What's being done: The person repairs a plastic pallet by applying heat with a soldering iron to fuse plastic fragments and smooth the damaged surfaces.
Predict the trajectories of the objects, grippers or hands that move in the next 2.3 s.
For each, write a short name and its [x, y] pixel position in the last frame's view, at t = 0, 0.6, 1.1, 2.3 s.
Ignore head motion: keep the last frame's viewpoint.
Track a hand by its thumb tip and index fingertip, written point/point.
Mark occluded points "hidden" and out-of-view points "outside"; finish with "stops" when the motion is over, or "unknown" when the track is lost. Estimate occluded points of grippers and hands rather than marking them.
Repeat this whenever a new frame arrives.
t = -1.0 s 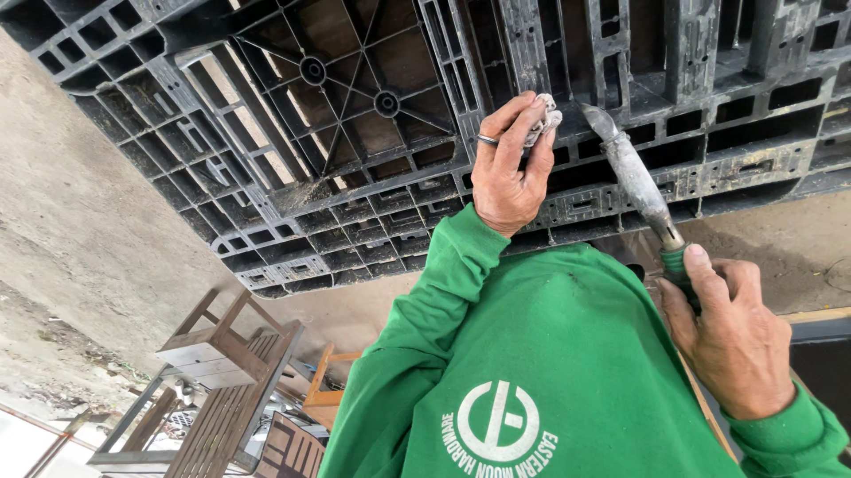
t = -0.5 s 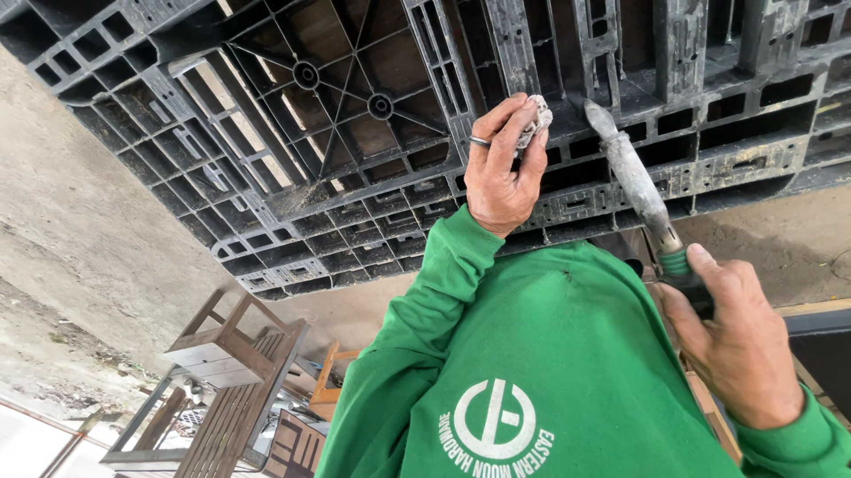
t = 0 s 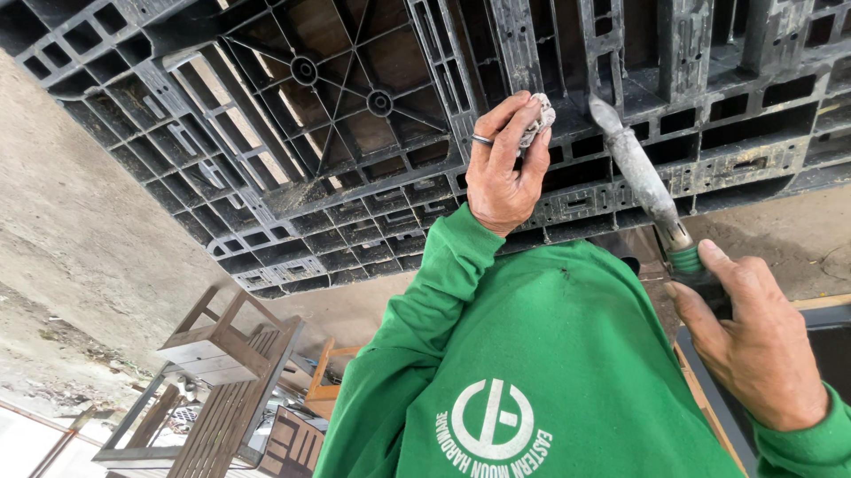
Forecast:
soldering iron with green handle: [661, 212] [696, 181] [695, 103] [684, 97]
crumpled grey-white rag: [537, 119] [537, 127] hidden [558, 143]
left hand: [546, 133]/[534, 104] [564, 137]/[568, 93] [590, 124]/[600, 96] [550, 165]/[544, 132]
right hand: [676, 297]/[710, 244] [679, 248]/[722, 213] [673, 177]/[717, 140] [665, 170]/[700, 134]

